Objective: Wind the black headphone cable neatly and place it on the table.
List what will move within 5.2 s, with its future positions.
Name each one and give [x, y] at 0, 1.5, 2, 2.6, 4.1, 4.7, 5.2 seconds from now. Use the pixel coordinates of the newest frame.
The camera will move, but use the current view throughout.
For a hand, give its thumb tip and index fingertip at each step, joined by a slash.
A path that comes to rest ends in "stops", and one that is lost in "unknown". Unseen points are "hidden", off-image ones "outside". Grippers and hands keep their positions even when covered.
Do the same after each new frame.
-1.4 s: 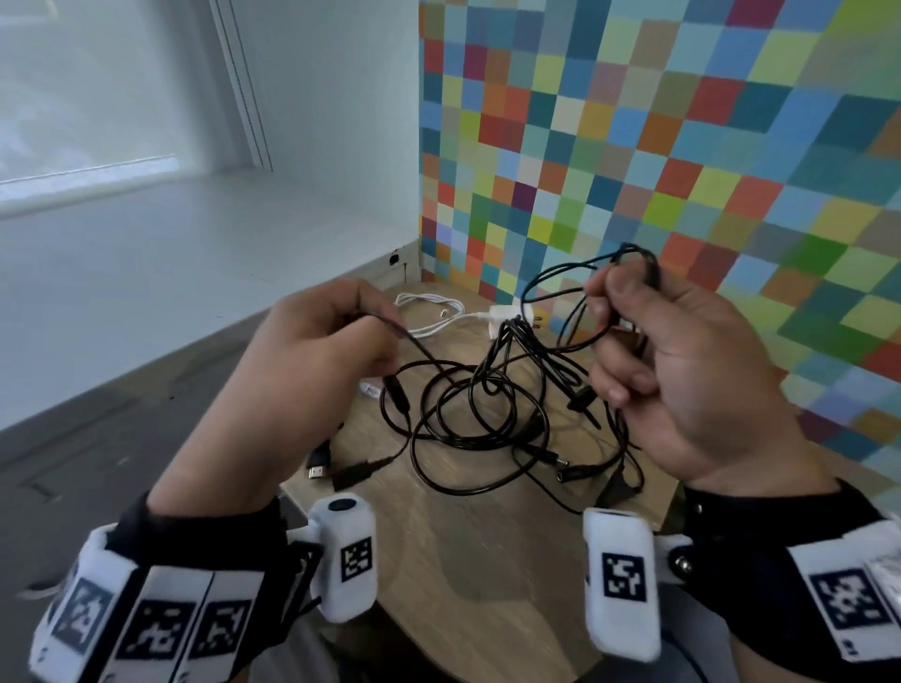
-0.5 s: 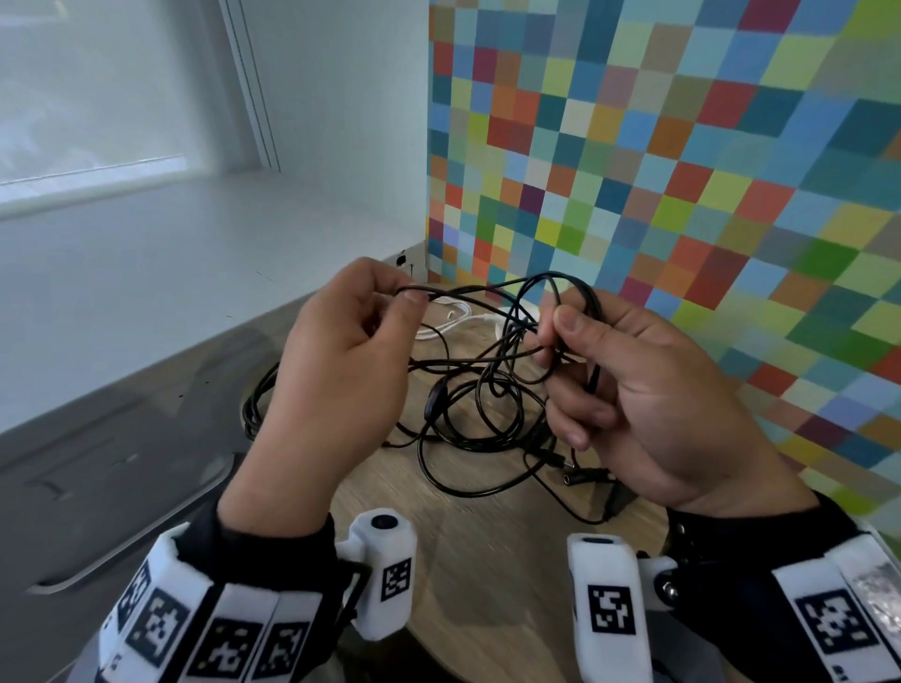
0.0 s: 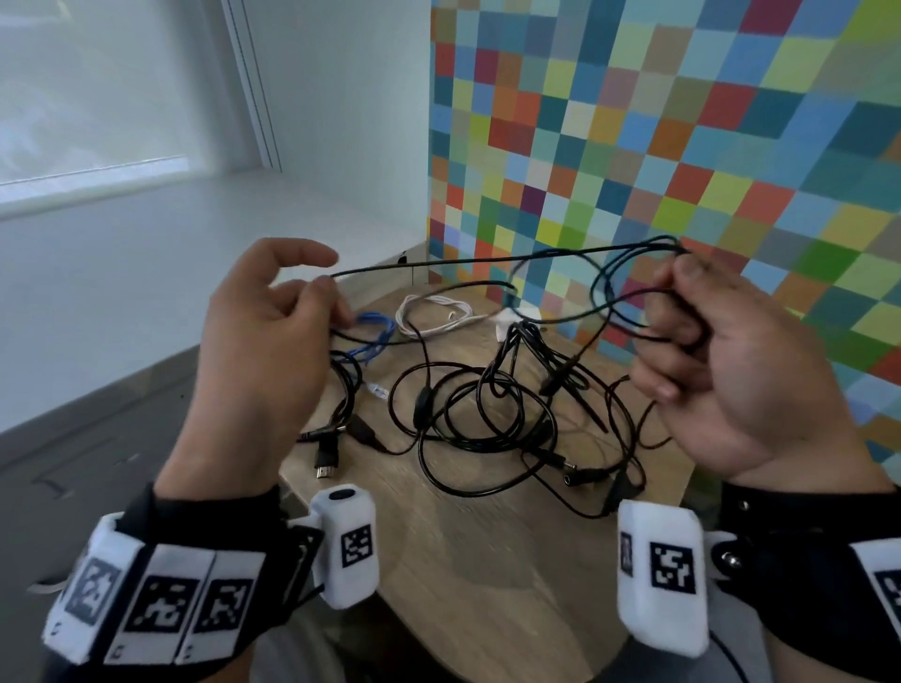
black headphone cable: [542, 289] [525, 291] [568, 342] [568, 338] [599, 351] [540, 254] [532, 249]
left hand: [324, 274]/[338, 252] [291, 294]/[289, 241] [291, 292]/[302, 283] [413, 351]/[418, 316] [414, 449]/[409, 336] [331, 293]/[363, 306] [290, 259]/[277, 283]
right hand: [681, 262]/[667, 283] [639, 290]/[619, 304] [685, 293]/[664, 302] [645, 292]/[624, 304] [772, 255]/[751, 267] [751, 278]/[735, 287] [787, 270]/[763, 276]

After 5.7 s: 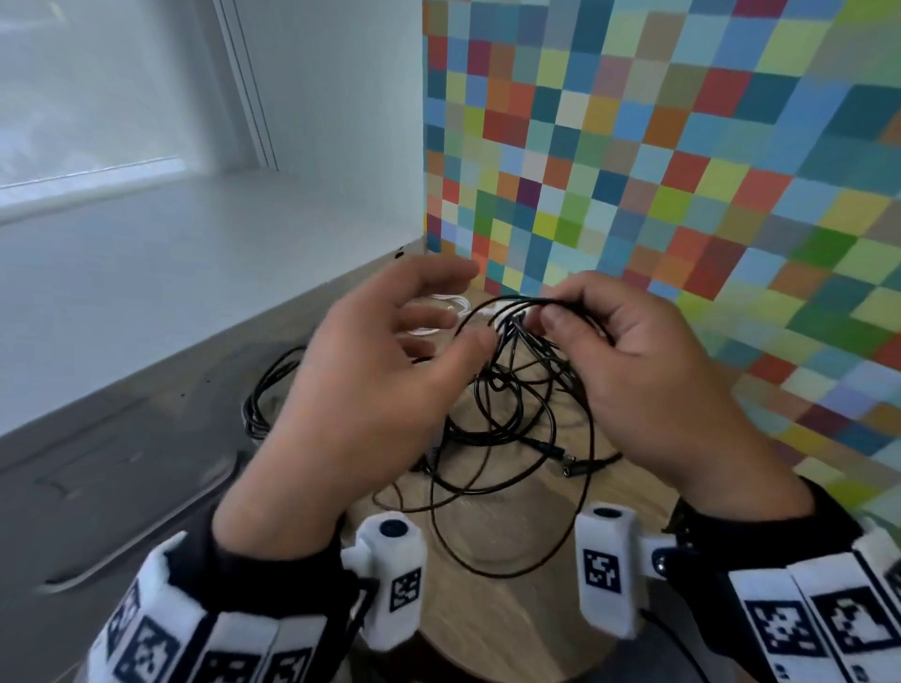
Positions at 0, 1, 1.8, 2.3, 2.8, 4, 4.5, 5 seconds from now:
black headphone cable: [514, 338] [427, 261] [504, 315] [429, 458] [381, 210] [454, 247] [531, 457] [503, 324]
left hand: [495, 333]/[479, 275] [310, 252]/[322, 235] [483, 328]/[506, 337] [431, 341]/[414, 386] [196, 201]/[213, 243] [125, 226]/[143, 239] [476, 296]/[484, 342] [410, 335]/[407, 369]
right hand: [543, 306]/[530, 323] [616, 302]/[610, 289] [649, 246]/[677, 188] [587, 295]/[586, 270] [635, 297]/[616, 290] [684, 266]/[674, 297] [549, 306]/[582, 147] [568, 325]/[538, 309]

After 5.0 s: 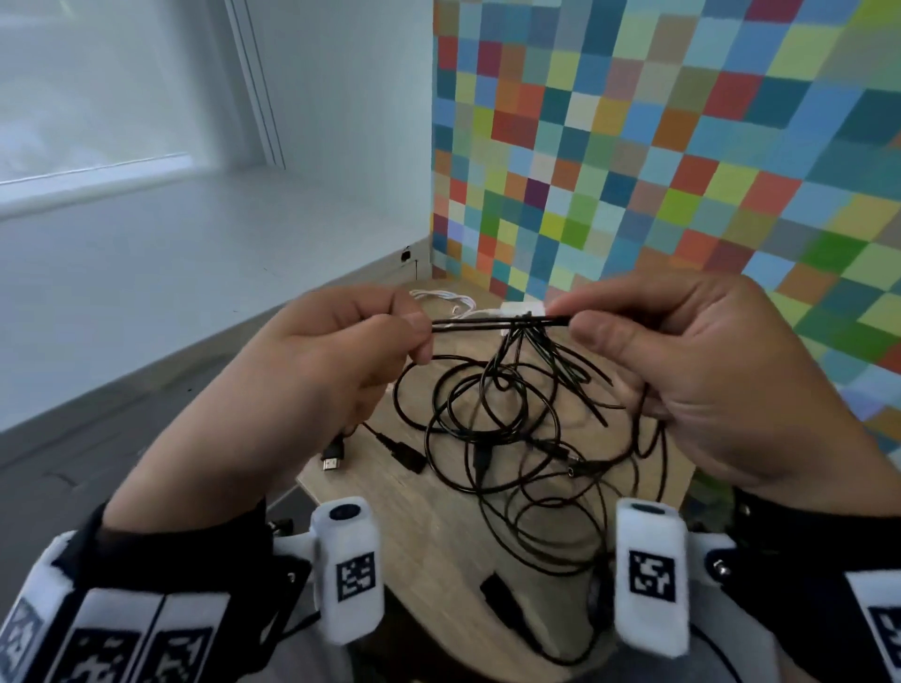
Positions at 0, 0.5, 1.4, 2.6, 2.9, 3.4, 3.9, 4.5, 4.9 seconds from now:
black headphone cable: [514, 324] [529, 308] [553, 472] [517, 455] [536, 471] [514, 305] [486, 384] [480, 297] [528, 379]
left hand: [422, 333]/[417, 367] [449, 354]/[423, 400] [525, 359]/[512, 406] [511, 341]/[508, 385] [493, 350]/[473, 403] [374, 283]/[338, 338] [417, 259]/[438, 312] [381, 256]/[395, 306] [483, 308]/[487, 373]
right hand: [578, 325]/[548, 309] [641, 269]/[621, 270] [490, 369]/[468, 350] [488, 390]/[512, 426] [494, 401]/[486, 395] [656, 304]/[621, 296] [514, 376]/[505, 389] [545, 351]/[556, 329] [474, 442]/[456, 393]

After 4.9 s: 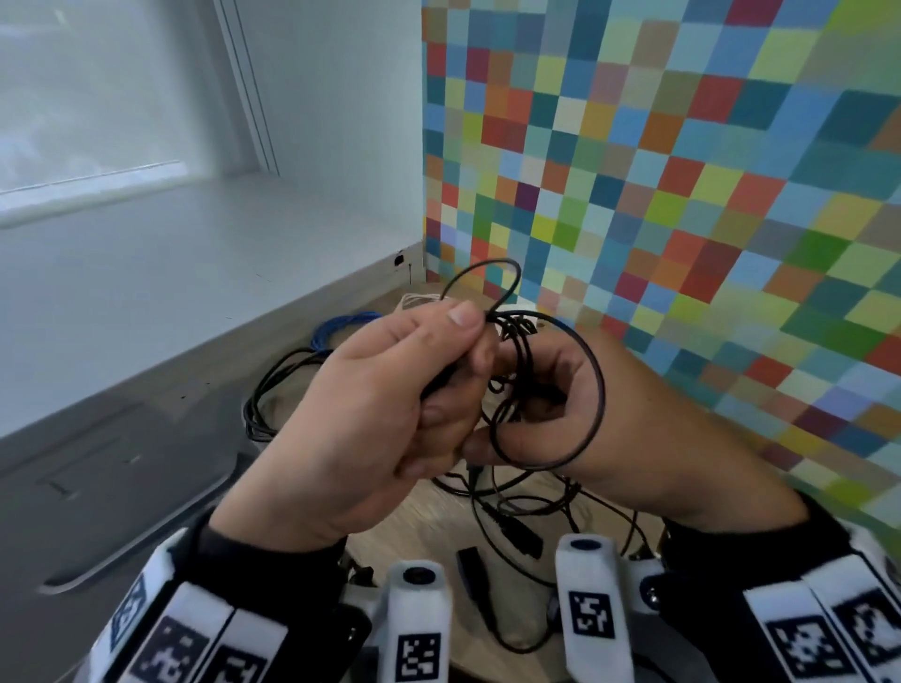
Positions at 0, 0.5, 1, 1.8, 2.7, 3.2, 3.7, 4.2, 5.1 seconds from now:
black headphone cable: [514, 380] [502, 339] [477, 316] [424, 293] [454, 328] [487, 385] [412, 271] [476, 350] [485, 349]
left hand: [468, 311]/[472, 375] [467, 372]/[452, 398] [424, 287]/[376, 379] [308, 255]/[308, 295] [395, 279]/[389, 339] [454, 303]/[432, 380] [311, 232]/[331, 286] [464, 300]/[469, 350] [446, 327]/[440, 389]
right hand: [463, 444]/[444, 396] [533, 335]/[522, 361] [537, 363]/[541, 373] [619, 310]/[617, 291] [560, 343]/[532, 319] [503, 343]/[482, 312] [566, 312]/[565, 317] [479, 381]/[460, 388] [491, 364]/[498, 399]

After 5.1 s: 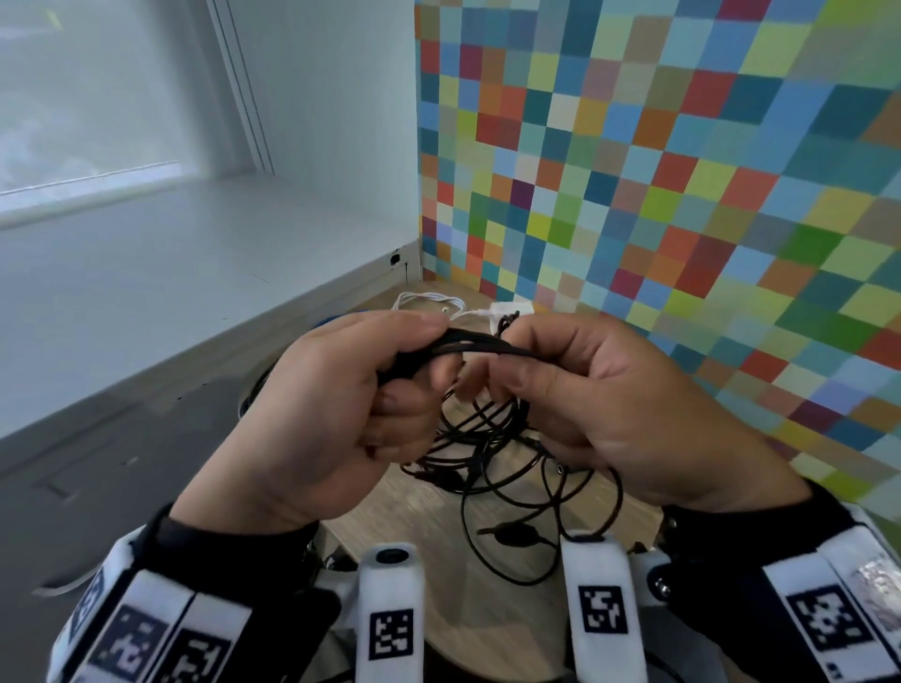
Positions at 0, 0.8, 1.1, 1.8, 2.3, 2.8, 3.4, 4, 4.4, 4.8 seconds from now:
black headphone cable: [479, 346] [468, 347] [468, 351] [410, 294] [316, 267] [244, 270] [437, 305] [343, 276] [438, 325] [463, 332]
left hand: [439, 325]/[434, 386] [449, 324]/[458, 409] [446, 350]/[478, 400] [287, 252]/[292, 301] [208, 240]/[200, 263] [121, 269]/[111, 274] [361, 251]/[359, 305] [236, 238]/[226, 265] [414, 276]/[427, 337] [446, 302]/[466, 357]
right hand: [485, 362]/[492, 396] [509, 320]/[519, 395] [520, 340]/[526, 388] [618, 326]/[594, 336] [614, 339]/[611, 348] [673, 310]/[650, 308] [452, 365]/[437, 298] [615, 308]/[590, 326] [504, 383]/[493, 393] [495, 360]/[491, 386]

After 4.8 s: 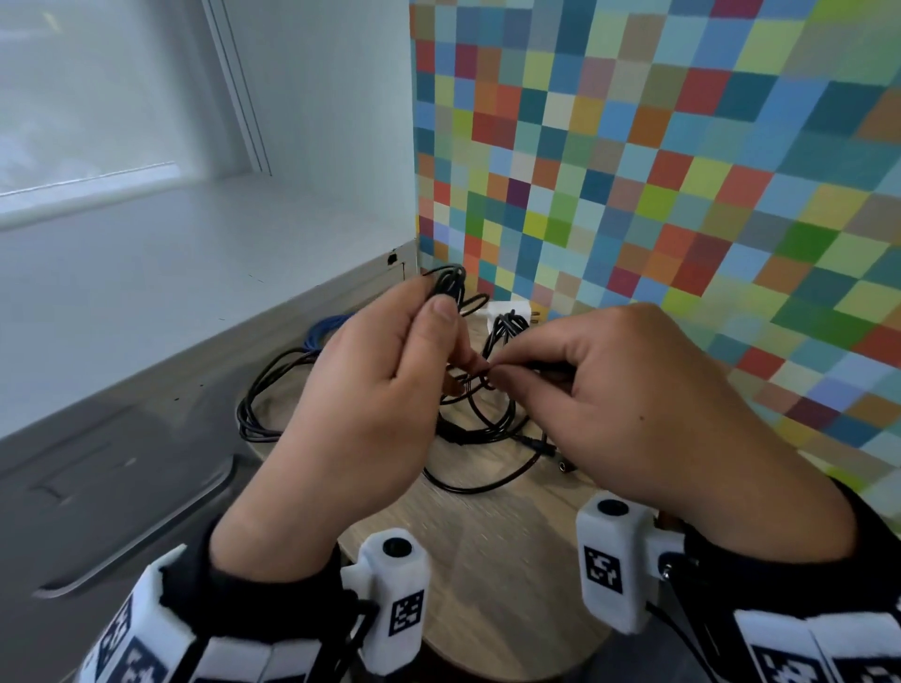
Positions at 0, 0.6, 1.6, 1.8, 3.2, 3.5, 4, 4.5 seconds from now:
black headphone cable: [458, 331] [485, 386] [419, 318] [423, 326] [472, 407] [507, 402] [488, 397] [461, 383]
left hand: [440, 301]/[460, 356] [462, 341]/[461, 429] [317, 230]/[300, 310] [321, 236]/[309, 319] [486, 336]/[488, 387] [510, 354]/[505, 444] [457, 313]/[420, 388] [434, 296]/[406, 376]
right hand: [490, 359]/[486, 385] [562, 315]/[547, 314] [573, 343]/[543, 328] [595, 326]/[570, 300] [487, 431]/[467, 425] [532, 411]/[518, 379] [495, 320]/[482, 297] [463, 372]/[435, 316]

